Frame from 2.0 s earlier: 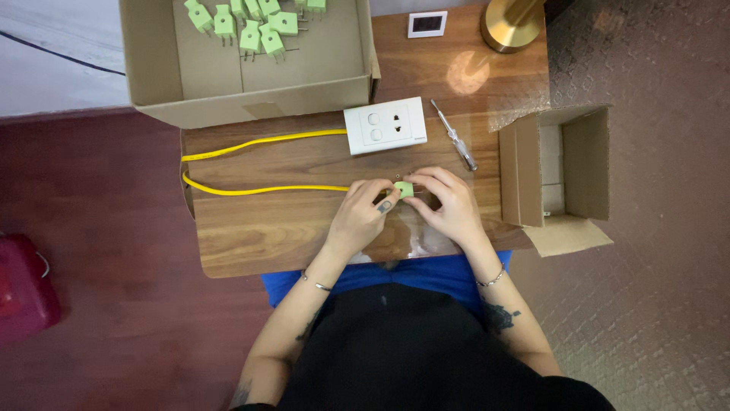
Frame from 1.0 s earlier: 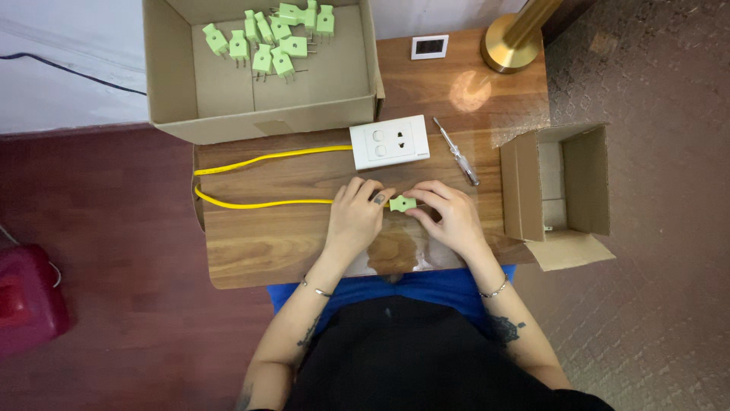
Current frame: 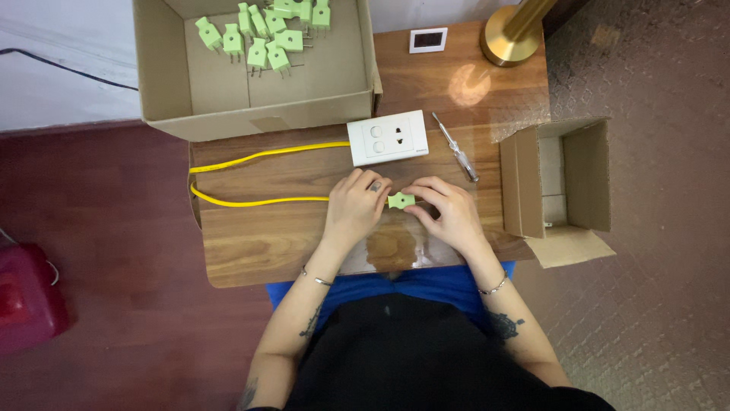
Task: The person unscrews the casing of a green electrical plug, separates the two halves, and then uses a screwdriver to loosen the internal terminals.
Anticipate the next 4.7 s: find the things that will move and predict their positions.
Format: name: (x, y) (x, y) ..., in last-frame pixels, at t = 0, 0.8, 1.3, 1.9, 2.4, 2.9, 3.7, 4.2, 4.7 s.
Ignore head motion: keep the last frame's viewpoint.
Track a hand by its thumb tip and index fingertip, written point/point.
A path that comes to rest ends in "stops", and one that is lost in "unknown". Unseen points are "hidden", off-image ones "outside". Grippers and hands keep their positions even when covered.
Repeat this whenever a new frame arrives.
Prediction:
green electrical plug: (400, 200) (406, 200) (405, 200) (406, 200) (403, 202) (407, 208) (399, 180) stops
left hand: (388, 189)/(387, 186) (400, 202)/(401, 198) (398, 206)/(399, 200) (399, 207)/(401, 201) (391, 211)/(399, 205) (394, 215)/(399, 206) (394, 191)/(393, 183) stops
right hand: (404, 208)/(405, 193) (406, 207)/(405, 193) (404, 207)/(405, 192) (405, 208)/(404, 192) (407, 211)/(405, 193) (404, 213)/(408, 195) (418, 184)/(414, 181) stops

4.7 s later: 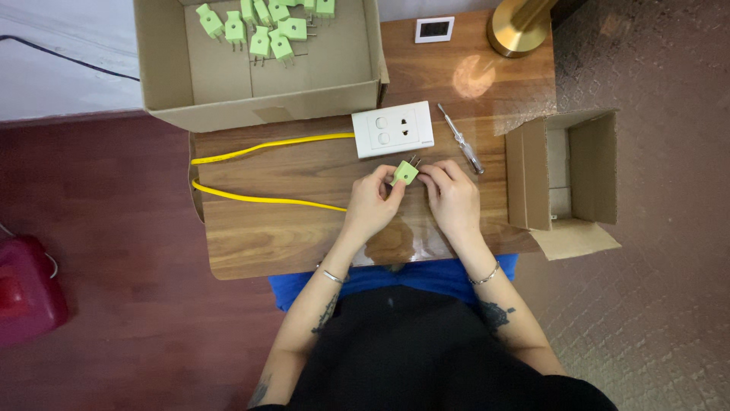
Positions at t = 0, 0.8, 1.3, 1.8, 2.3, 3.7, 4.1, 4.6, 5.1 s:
clear-handled tester screwdriver: (461, 139) (461, 139) (461, 139) (459, 140) (464, 157) (437, 196) stops
right hand: (422, 176)/(422, 175) (416, 173)/(415, 176) (408, 175)/(406, 177) (455, 164)/(465, 149) (467, 168)/(476, 165) (449, 207)/(446, 201) (446, 208)/(444, 201) (437, 209)/(441, 197) (446, 200)/(447, 182)

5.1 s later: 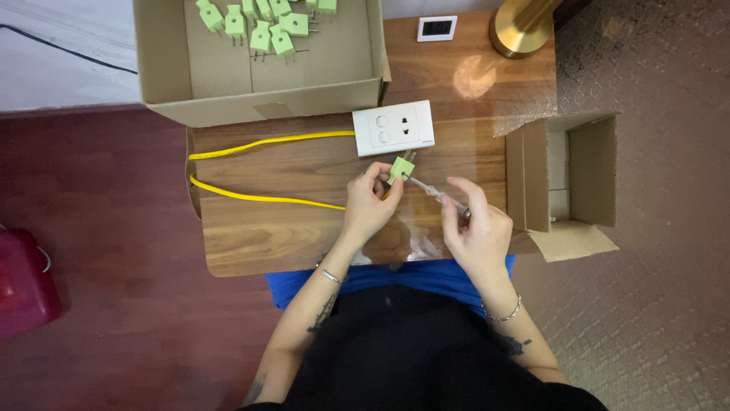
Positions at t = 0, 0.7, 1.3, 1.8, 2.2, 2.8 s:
right hand: (448, 200)/(449, 182) (440, 197)/(447, 184) (448, 201)/(461, 185) (445, 199)/(457, 168) (443, 199)/(458, 176) (445, 203)/(450, 190)

